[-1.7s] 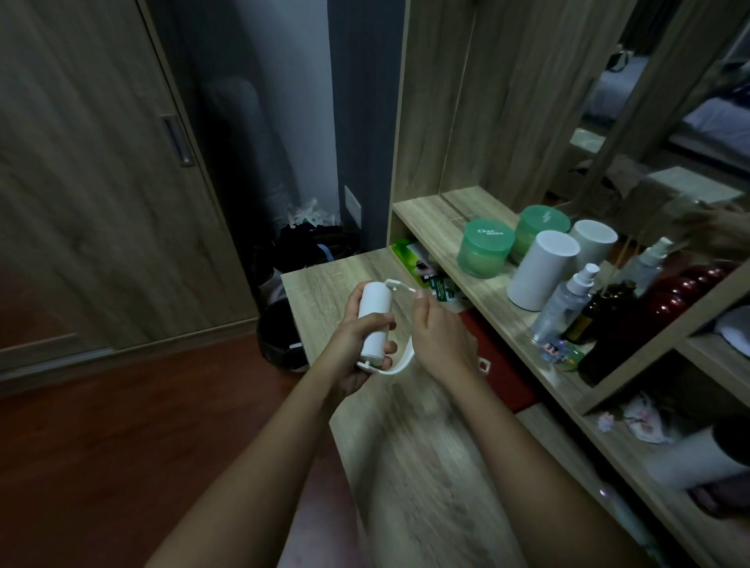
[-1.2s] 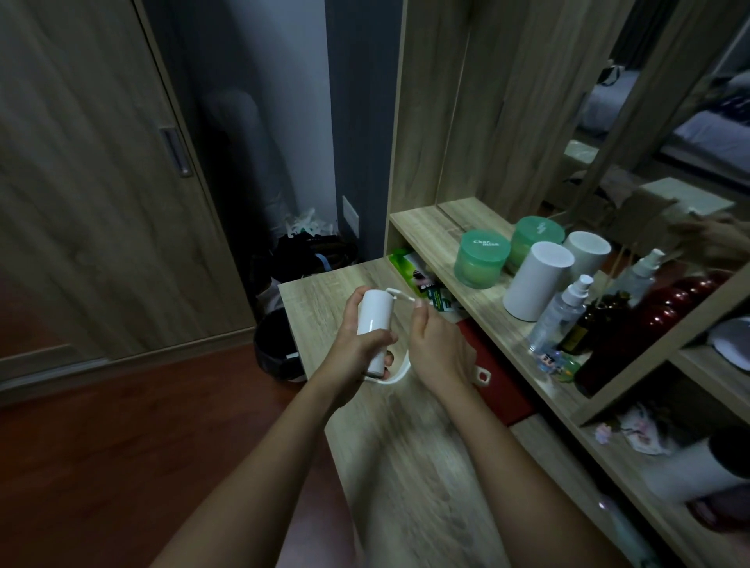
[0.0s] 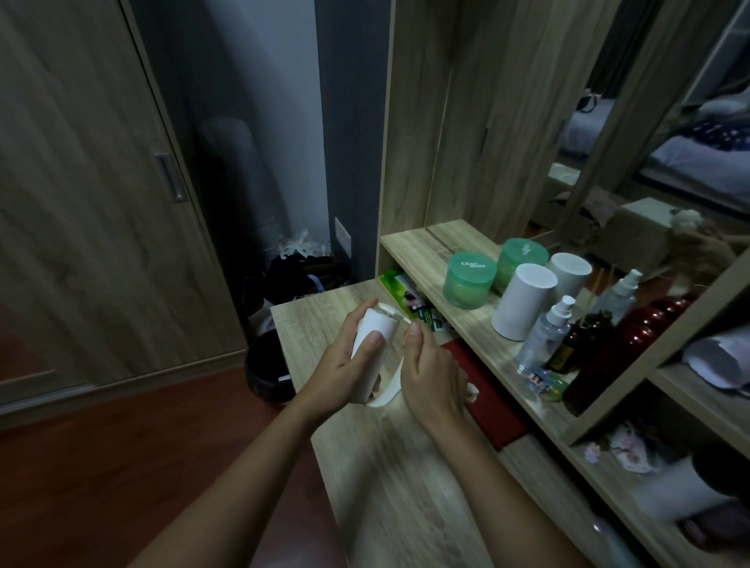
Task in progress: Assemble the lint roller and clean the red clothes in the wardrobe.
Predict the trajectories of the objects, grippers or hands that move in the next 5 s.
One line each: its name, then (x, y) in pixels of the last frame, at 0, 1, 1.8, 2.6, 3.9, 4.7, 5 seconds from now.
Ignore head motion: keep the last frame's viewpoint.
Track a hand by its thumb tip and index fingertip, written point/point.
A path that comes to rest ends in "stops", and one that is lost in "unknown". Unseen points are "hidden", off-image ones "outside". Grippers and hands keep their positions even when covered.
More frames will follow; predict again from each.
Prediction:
white lint roller: (379, 351) (377, 359) (384, 337) (373, 328) (235, 322) (75, 186) (151, 149)
left hand: (385, 333)/(380, 293) (377, 337)/(377, 300) (389, 325)/(383, 305) (347, 305)/(335, 272) (169, 283)/(200, 319) (1, 177)/(24, 180) (114, 166)/(118, 163)
right hand: (413, 324)/(404, 329) (404, 329)/(390, 353) (408, 356)/(404, 393) (399, 352)/(390, 389) (254, 336)/(243, 375) (87, 207)/(88, 225) (158, 163)/(158, 180)

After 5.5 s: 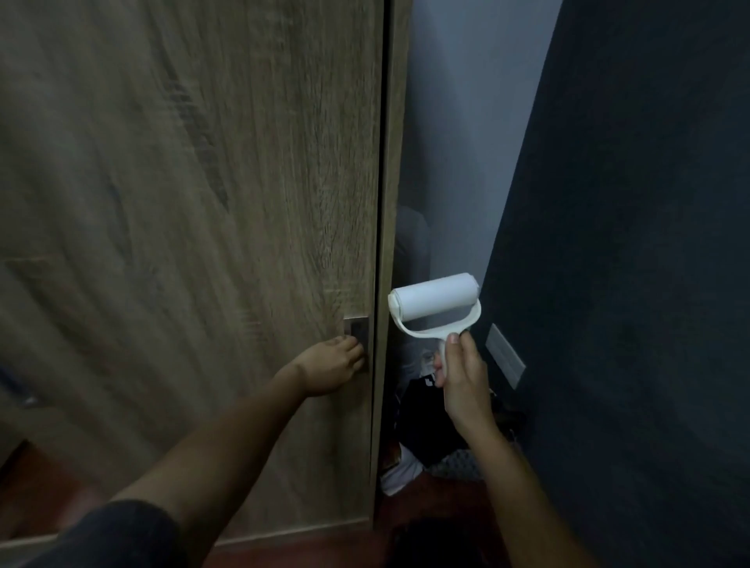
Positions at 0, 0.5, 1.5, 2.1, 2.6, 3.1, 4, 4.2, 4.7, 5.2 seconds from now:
white lint roller: (436, 306) (410, 284) (179, 259) (120, 257) (129, 248) (152, 210) (124, 197) (80, 189) (17, 217) (20, 242)
wooden sliding wardrobe door: (199, 269) (166, 240) outside outside outside outside stops
red polo shirt with yellow collar trim: hidden hidden (137, 237) (137, 237) (137, 237) (137, 237) (46, 233) (21, 235) (14, 243) (4, 235)
left hand: (346, 370)/(339, 369) (322, 367)/(305, 370) (97, 385)/(106, 375) (31, 389)/(49, 378) (10, 391)/(34, 371) outside outside outside outside outside
right hand: (450, 334)/(433, 349) (423, 314)/(409, 331) (197, 289)/(190, 309) (137, 285)/(132, 302) (149, 276)/(142, 292) (159, 240)/(163, 241) (141, 233)/(131, 227) (107, 230)/(91, 223) (45, 244)/(53, 249) (50, 276)/(55, 277)

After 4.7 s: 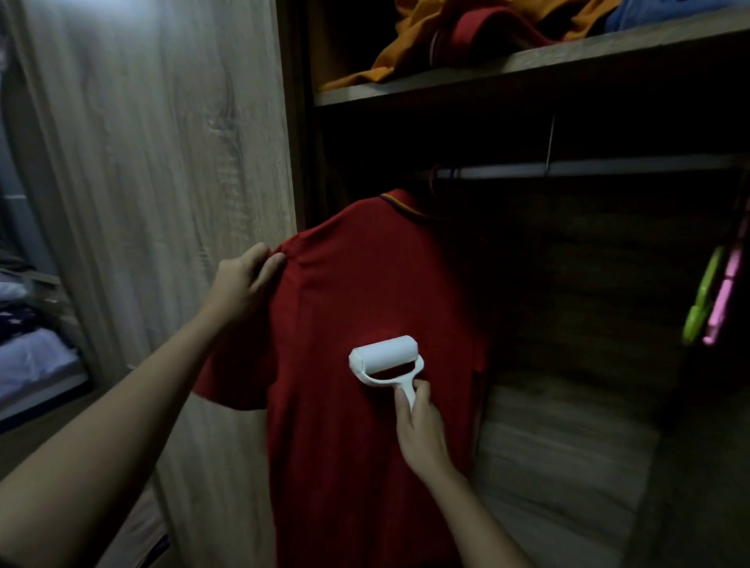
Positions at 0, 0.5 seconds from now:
white lint roller: (387, 361) (371, 373)
right hand: (398, 391)/(401, 396) (381, 412)/(383, 413)

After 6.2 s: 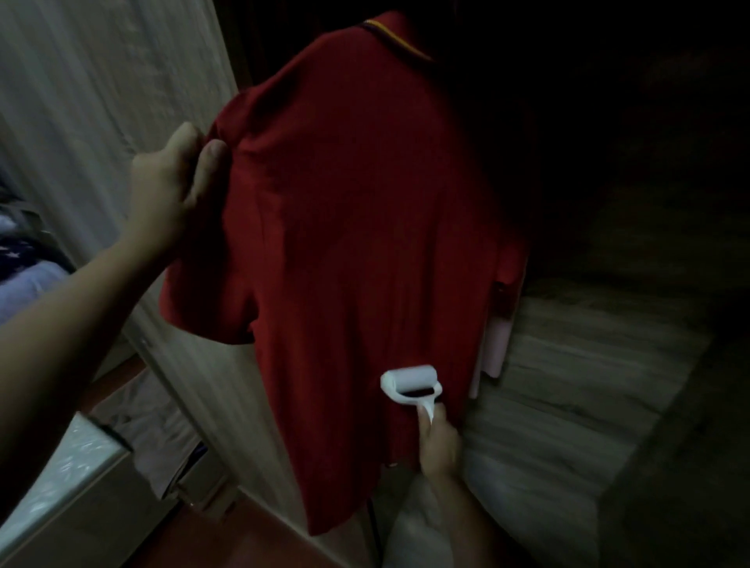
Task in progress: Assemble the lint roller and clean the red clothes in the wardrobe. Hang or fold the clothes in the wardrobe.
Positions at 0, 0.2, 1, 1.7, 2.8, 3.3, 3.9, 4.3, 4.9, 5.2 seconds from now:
white lint roller: (411, 384) (430, 328) (516, 264) (608, 304) hidden hidden hidden hidden hidden hidden
red polo shirt with yellow collar trim: hidden (371, 265) (442, 314) (514, 318) (492, 183) stops
right hand: (420, 410)/(427, 415) (439, 352)/(444, 362) (522, 298)/(517, 311) (630, 352)/(620, 371) unknown

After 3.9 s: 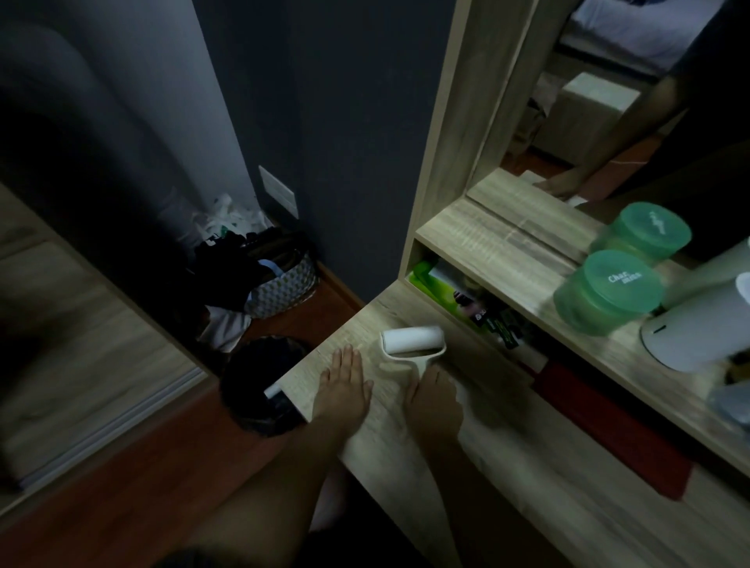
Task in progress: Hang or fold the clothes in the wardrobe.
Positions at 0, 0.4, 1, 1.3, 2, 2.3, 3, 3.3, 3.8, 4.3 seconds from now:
white lint roller: (414, 345) (394, 343) hidden hidden hidden hidden hidden hidden hidden hidden
left hand: (368, 375)/(352, 346) (350, 331)/(332, 299) outside unknown
right hand: (414, 365)/(425, 376) (394, 330)/(415, 330) outside unknown

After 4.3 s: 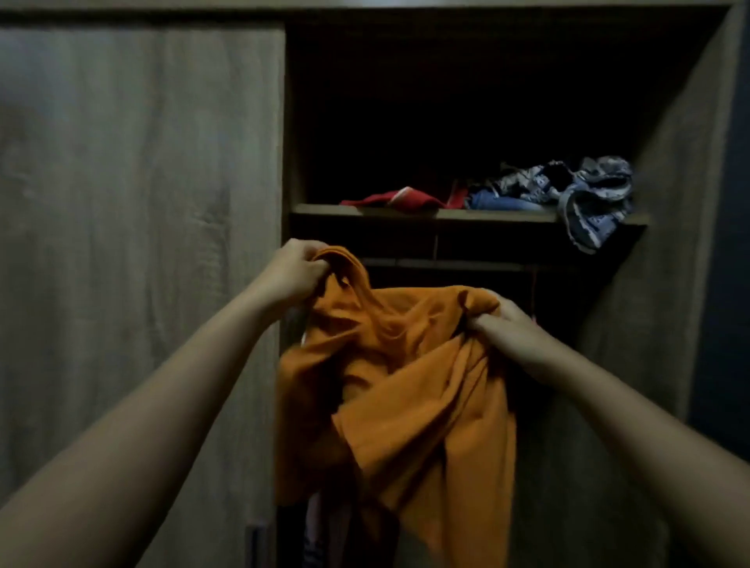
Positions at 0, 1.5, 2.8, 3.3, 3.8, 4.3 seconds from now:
orange T-shirt: (410, 398) (449, 553) (547, 466) (508, 512) (478, 484) (460, 545)
lime green plastic hanger: (524, 344) (524, 344) (503, 311) (426, 347) (405, 407) (399, 376)
left hand: (326, 265)/(346, 272) (390, 387)/(392, 401) (504, 302)/(502, 312) (391, 363)/(391, 356) (356, 420)/(370, 411) (374, 433)/(364, 408)
right hand: (455, 317)/(449, 299) (542, 403)/(546, 394) (581, 379)/(539, 351) (535, 390)/(512, 361) (455, 377)/(428, 349) (425, 337)/(439, 334)

